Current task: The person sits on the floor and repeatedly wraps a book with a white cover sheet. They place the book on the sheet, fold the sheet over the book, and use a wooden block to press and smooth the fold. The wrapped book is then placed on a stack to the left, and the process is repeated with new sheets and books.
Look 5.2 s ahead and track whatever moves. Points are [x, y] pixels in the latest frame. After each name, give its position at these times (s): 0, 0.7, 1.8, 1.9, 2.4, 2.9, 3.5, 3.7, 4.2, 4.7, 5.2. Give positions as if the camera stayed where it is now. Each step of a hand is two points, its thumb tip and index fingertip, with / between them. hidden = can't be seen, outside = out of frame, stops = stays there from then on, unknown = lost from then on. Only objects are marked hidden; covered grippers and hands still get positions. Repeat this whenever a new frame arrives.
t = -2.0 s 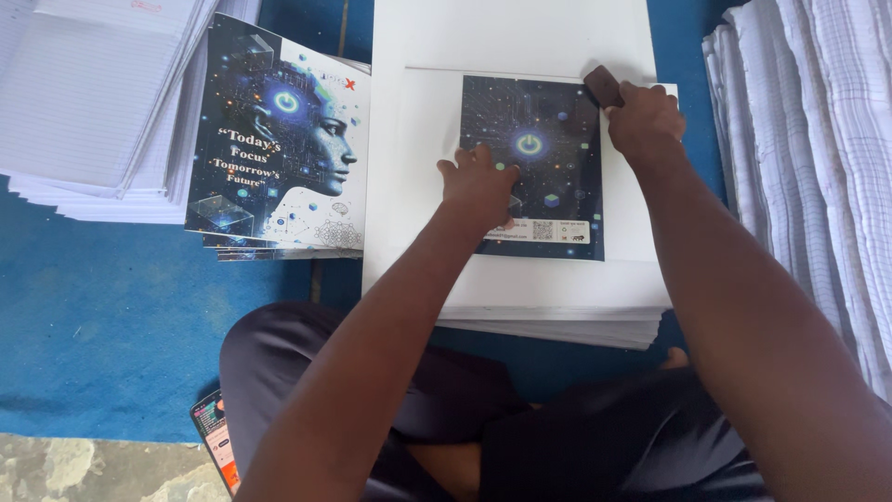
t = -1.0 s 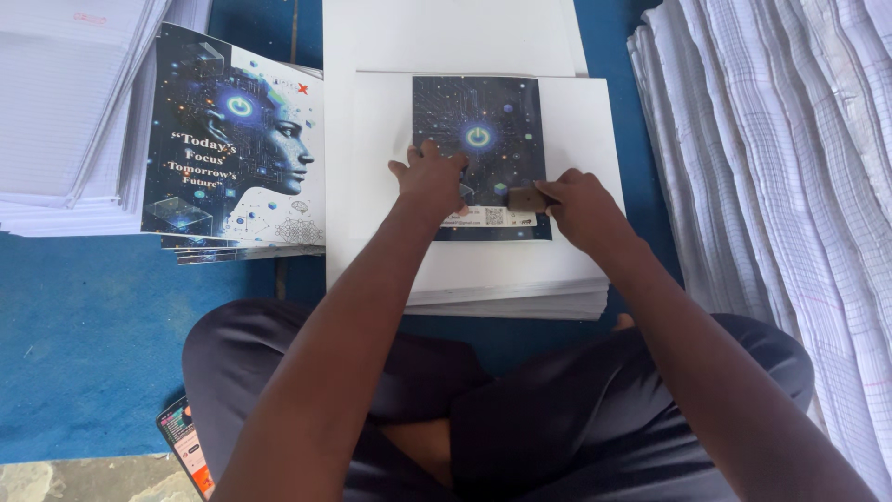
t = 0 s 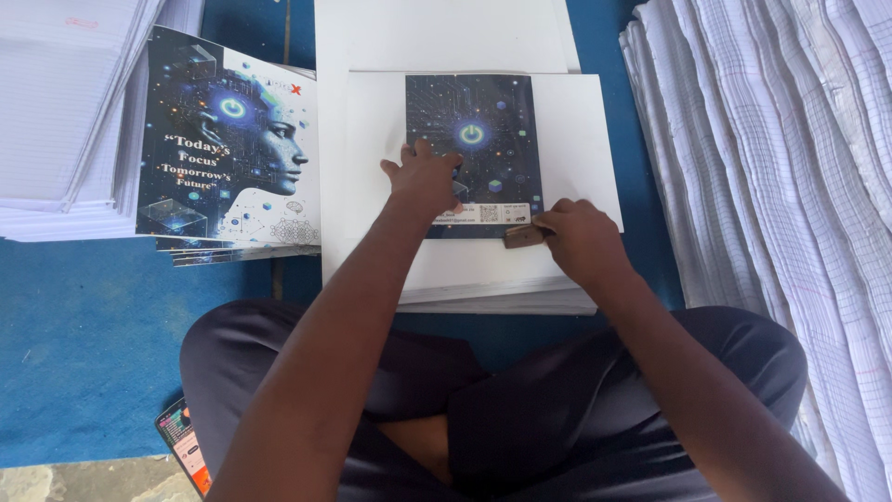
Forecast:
dark brown wooden block: [532, 234] [537, 257] [558, 255] stops
printed notebook cover with white inside: [472, 155] [471, 155] [475, 151] [474, 147] [467, 135] [436, 98] [287, 82] [255, 105] [232, 129] [231, 134] [233, 139]
left hand: [458, 215]/[458, 159] [456, 213]/[457, 158] [455, 210]/[454, 165] [457, 205]/[458, 171] [512, 218]/[531, 167] [446, 165]/[457, 119] [255, 143]/[243, 104] [220, 154]/[208, 123] [192, 188]/[137, 168] [181, 202]/[143, 178] [196, 187]/[124, 170]
right hand: [546, 233]/[537, 221] [546, 270]/[547, 259] [537, 197]/[533, 195] [539, 195]/[535, 192] [547, 180]/[523, 182] [541, 176]/[526, 183] [530, 184]/[524, 189] [529, 186]/[524, 191] [527, 189]/[520, 191] [528, 188]/[522, 193] [547, 177]/[542, 185]

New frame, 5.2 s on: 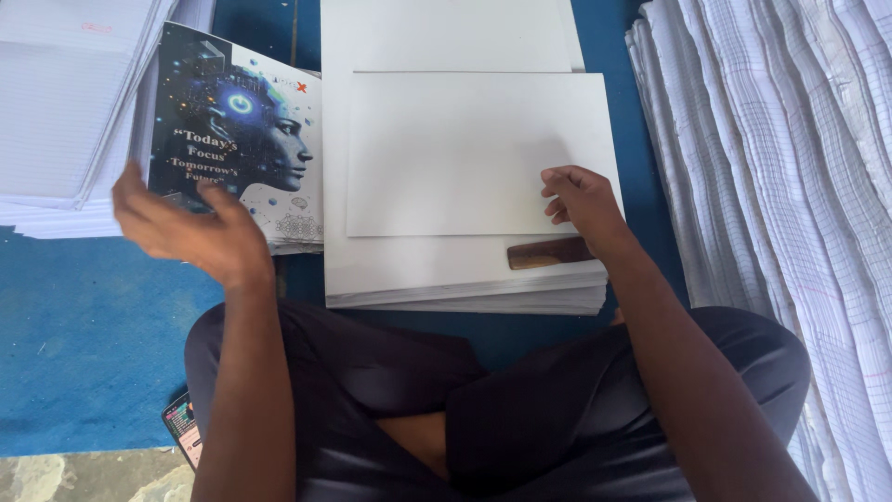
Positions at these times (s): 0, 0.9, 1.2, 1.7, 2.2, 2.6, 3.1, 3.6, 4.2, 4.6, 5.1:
printed notebook cover with white inside: [482, 153] [481, 150] [485, 147] [485, 143] [493, 143] [529, 144] [537, 146] [536, 134] [497, 131] [487, 134] [479, 131]
left hand: [202, 181]/[133, 162] [405, 236]/[366, 175] [409, 222]/[364, 174] [364, 190]/[338, 166] [369, 182]/[360, 170] [403, 185]/[392, 170] [427, 193]/[409, 180] [432, 193]/[411, 193] [412, 186]/[409, 176] [438, 178]/[410, 177] [437, 182]/[411, 178]
right hand: [545, 174]/[541, 182] [595, 181]/[619, 182] [605, 172]/[612, 190] [608, 179]/[625, 165] [634, 152]/[630, 151] [668, 122]/[653, 128] [616, 132]/[607, 120] [541, 162]/[541, 113] [489, 173]/[508, 120] [474, 178]/[492, 127] [504, 135]/[518, 99]

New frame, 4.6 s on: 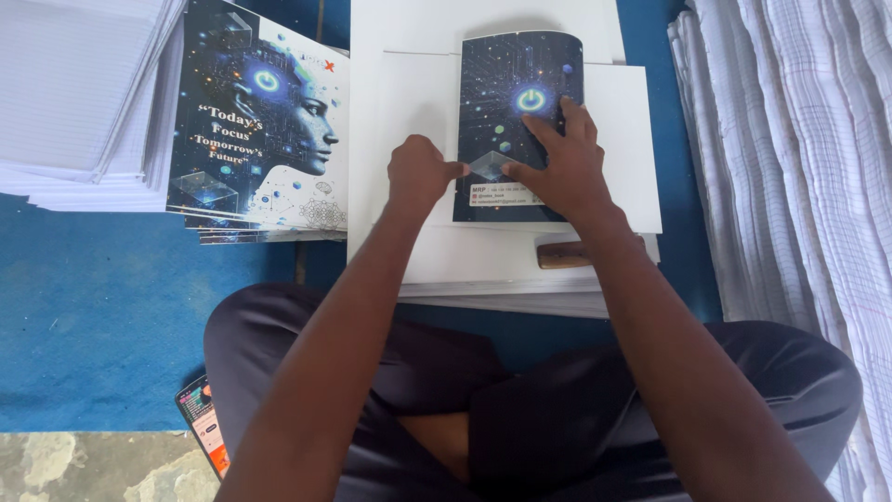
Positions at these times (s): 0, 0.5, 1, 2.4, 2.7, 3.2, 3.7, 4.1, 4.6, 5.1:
dark brown wooden block: [580, 254] [580, 254] [580, 254] [580, 254] [580, 254] [580, 254] [580, 254] [580, 252] [570, 238] [557, 211]
left hand: [466, 172]/[437, 170] [465, 177]/[439, 171] [459, 178]/[439, 169] [449, 170]/[456, 148] [449, 177]/[455, 165] [489, 203]/[472, 165] [492, 200]/[485, 146] [494, 202]/[504, 146] stops
right hand: [505, 175]/[528, 121] [543, 131]/[560, 92] [539, 135]/[562, 99] [530, 152]/[552, 117] [531, 149]/[551, 116] [513, 155]/[550, 117] [560, 158]/[565, 135] [598, 276]/[594, 249] [598, 246]/[588, 233] [567, 224]/[562, 188]

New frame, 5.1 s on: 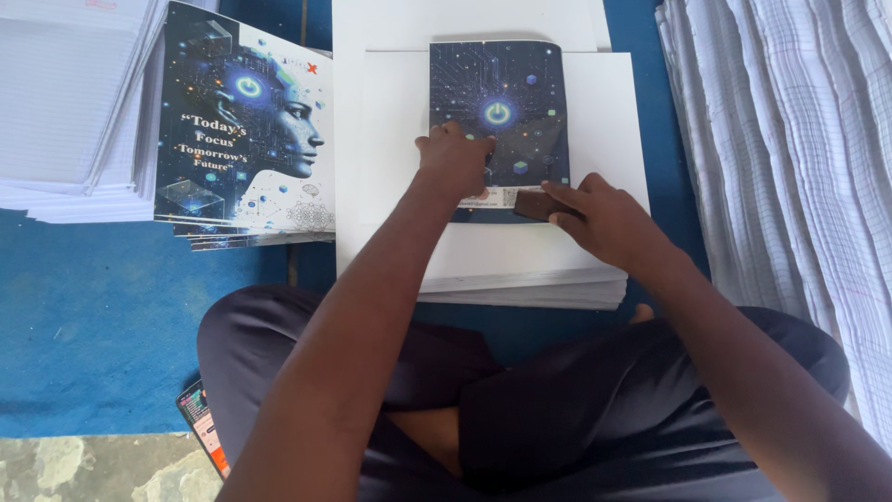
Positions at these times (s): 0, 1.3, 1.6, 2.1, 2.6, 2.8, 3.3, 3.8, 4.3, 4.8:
dark brown wooden block: [546, 206] [564, 94] [568, 69] [566, 56] [551, 129] [549, 167] [552, 210] [553, 233] [574, 247] [574, 247]
right hand: [554, 219]/[548, 183] [568, 111]/[577, 81] [570, 86]/[584, 62] [567, 74]/[584, 62] [558, 142]/[558, 119] [561, 176]/[558, 151] [561, 217]/[555, 195] [554, 241]/[551, 227] [560, 207]/[566, 203] [564, 188]/[564, 183]

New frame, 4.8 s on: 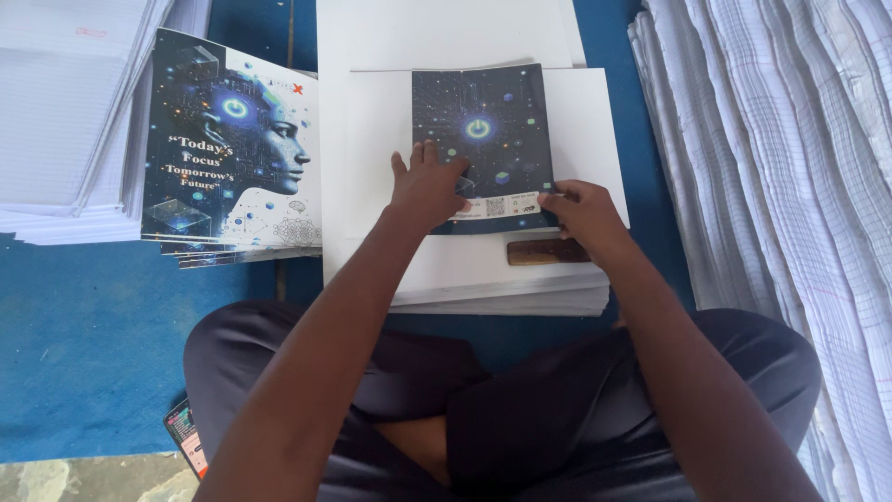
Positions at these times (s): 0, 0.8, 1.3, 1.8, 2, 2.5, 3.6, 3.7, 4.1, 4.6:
printed notebook cover with white inside: [482, 149] [456, 129] [355, 84] [245, 117] [241, 126] [226, 141] stops
left hand: [467, 210]/[465, 165] [464, 192]/[482, 158] [332, 162]/[329, 122] [227, 168]/[220, 154] [224, 177]/[208, 159] [216, 200]/[150, 199] [348, 196]/[328, 161] [359, 202]/[337, 166] [354, 197]/[331, 169] [344, 190]/[332, 168]
right hand: [542, 199]/[544, 194] [537, 189]/[528, 194] [529, 197]/[526, 202] [527, 202]/[526, 205] [529, 202]/[527, 205] [530, 203]/[528, 206] [596, 188]/[637, 176] [601, 193]/[622, 194] [603, 191]/[616, 188] [611, 186]/[631, 174]

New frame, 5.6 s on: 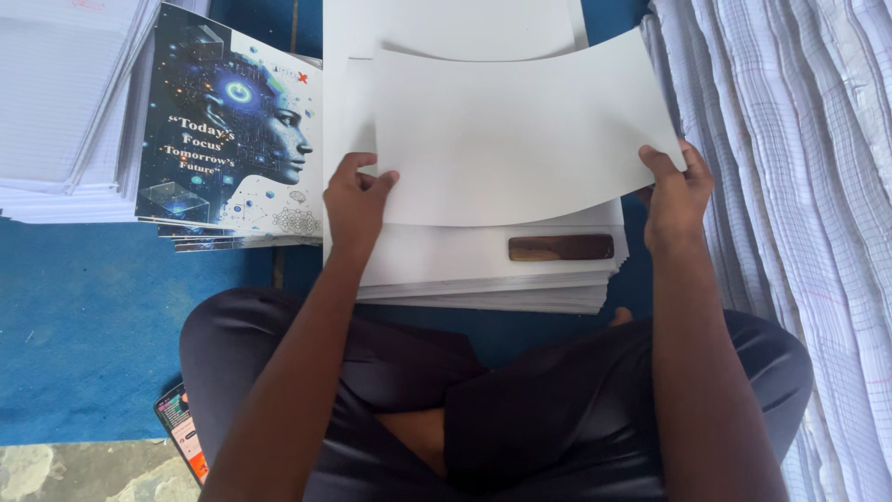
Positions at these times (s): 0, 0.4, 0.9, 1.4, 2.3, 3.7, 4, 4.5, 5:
printed notebook cover with white inside: [519, 139] [523, 139] [523, 124] [487, 122] [476, 124] [470, 143] stops
left hand: [393, 175]/[374, 159] [406, 188]/[393, 162] [412, 191]/[402, 165] [411, 192]/[420, 172] [432, 164]/[418, 173] [406, 171]/[392, 161] [404, 170]/[392, 162] [406, 162]/[410, 142] [431, 165]/[435, 155]
right hand: [648, 153]/[650, 137] [594, 163]/[617, 120] [499, 220]/[503, 157] [455, 230]/[447, 175] [503, 131]/[530, 87] [489, 148]/[517, 111] [487, 148]/[515, 109] [488, 157]/[511, 124] [479, 157]/[510, 124]

